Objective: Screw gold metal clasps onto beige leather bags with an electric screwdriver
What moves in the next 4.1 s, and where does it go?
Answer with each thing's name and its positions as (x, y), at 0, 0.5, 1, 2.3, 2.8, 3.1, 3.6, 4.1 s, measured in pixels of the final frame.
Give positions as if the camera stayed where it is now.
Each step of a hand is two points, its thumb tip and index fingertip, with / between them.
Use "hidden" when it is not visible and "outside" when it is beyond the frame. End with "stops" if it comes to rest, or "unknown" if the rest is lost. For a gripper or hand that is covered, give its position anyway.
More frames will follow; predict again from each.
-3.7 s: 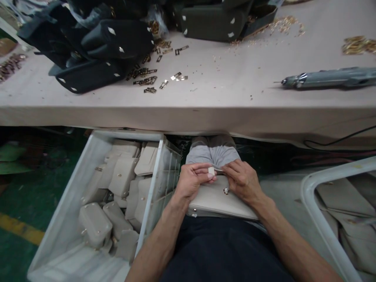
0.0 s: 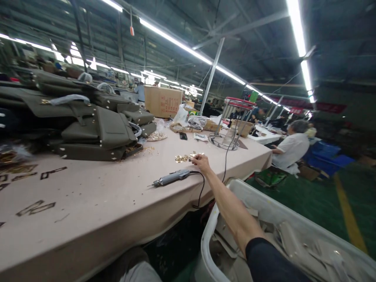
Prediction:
gold metal clasp: (193, 157) (140, 260) outside outside outside outside outside outside
right hand: (190, 158)/(194, 160) (139, 264)/(141, 252) outside outside outside outside outside outside

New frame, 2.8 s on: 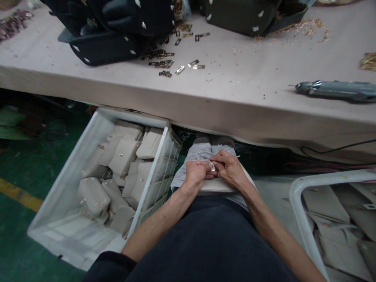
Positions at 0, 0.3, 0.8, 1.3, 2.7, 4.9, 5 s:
beige leather bag: (216, 183) (214, 182) (220, 185) (223, 189) (225, 192) (216, 185) (217, 187)
gold metal clasp: (212, 166) (210, 167) (215, 162) (218, 165) (223, 166) (215, 154) (213, 157)
left hand: (214, 166)/(213, 166) (213, 166)/(212, 166) (213, 163)/(213, 161) (223, 165)/(222, 165) (225, 170)/(228, 170) (219, 158)/(217, 157) (216, 161)/(216, 159)
right hand: (216, 163)/(209, 162) (216, 170)/(209, 166) (216, 162)/(216, 167) (221, 163)/(220, 166) (226, 158)/(226, 166) (221, 169)/(228, 164) (223, 170)/(227, 164)

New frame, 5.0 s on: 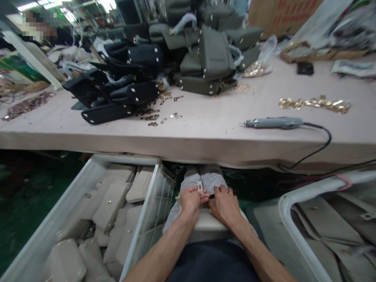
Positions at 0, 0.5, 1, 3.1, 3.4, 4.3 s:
beige leather bag: (209, 221) (212, 212) (209, 206) hidden hidden (201, 209)
gold metal clasp: (200, 187) (198, 190) (193, 192) hidden hidden hidden
metal clasp backing plate: (178, 117) (178, 117) (178, 117) hidden (197, 178) (195, 186)
right hand: (212, 199)/(215, 193) (210, 184)/(208, 178) (181, 120)/(180, 116) unknown

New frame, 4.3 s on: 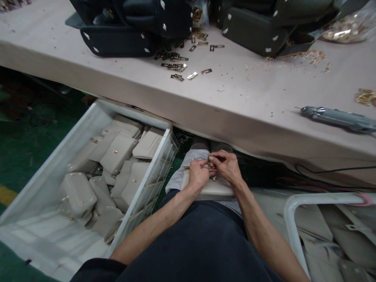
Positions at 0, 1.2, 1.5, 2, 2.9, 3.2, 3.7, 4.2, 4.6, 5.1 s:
beige leather bag: (213, 186) (212, 188) (213, 189) (218, 188) (227, 185) (224, 185) (224, 185) (225, 179) (228, 175) (229, 175)
grey electric screwdriver: (340, 120) (340, 120) (340, 120) (340, 120) (339, 116) (345, 105) (356, 87) (313, 63) (304, 68) (303, 66)
left hand: (212, 166)/(216, 166) (210, 163)/(213, 163) (211, 164)/(214, 163) (218, 162)/(215, 163) (215, 162)/(212, 165) (213, 162)/(211, 166) (213, 161)/(211, 166) (212, 159)/(210, 164) (215, 157)/(211, 162) (216, 155)/(212, 161)
right hand: (211, 158)/(209, 157) (212, 159)/(207, 157) (212, 160)/(208, 157) (212, 160)/(208, 157) (338, 100)/(366, 112) unknown

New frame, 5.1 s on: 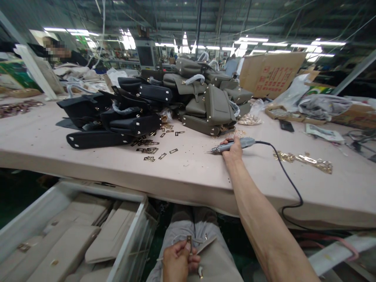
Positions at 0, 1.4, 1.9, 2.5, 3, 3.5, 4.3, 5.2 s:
beige leather bag: (214, 265) (214, 268) (214, 269) (214, 270) (214, 272) (210, 281) outside outside
metal clasp backing plate: (189, 241) (189, 242) (189, 242) (188, 242) (188, 243) (188, 246) (188, 250) (189, 266)
grey electric screwdriver: (234, 145) (232, 145) (233, 146) (233, 146) (233, 147) (229, 168) (214, 237) hidden
left hand: (194, 237)/(193, 245) (193, 238)/(194, 245) (193, 239)/(193, 245) (191, 240)/(192, 245) (192, 240)/(192, 245) (194, 243)/(194, 250) (191, 249)/(193, 254) (192, 259)/(196, 271)

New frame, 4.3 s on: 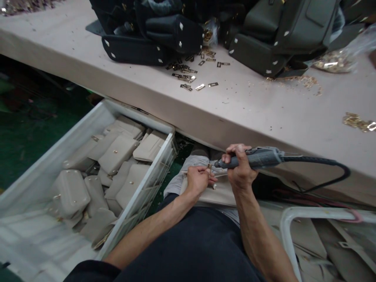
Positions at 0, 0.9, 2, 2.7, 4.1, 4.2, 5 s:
beige leather bag: (216, 192) (217, 199) (225, 182) (228, 184) (226, 185) (226, 185) (225, 190)
metal clasp backing plate: (210, 168) (210, 176) (210, 165) stops
grey electric screwdriver: (251, 159) hidden (294, 88) (293, 88) (292, 90) (295, 89) (298, 99)
left hand: (212, 169)/(213, 172) (213, 173)/(215, 180) (215, 165)/(213, 169) stops

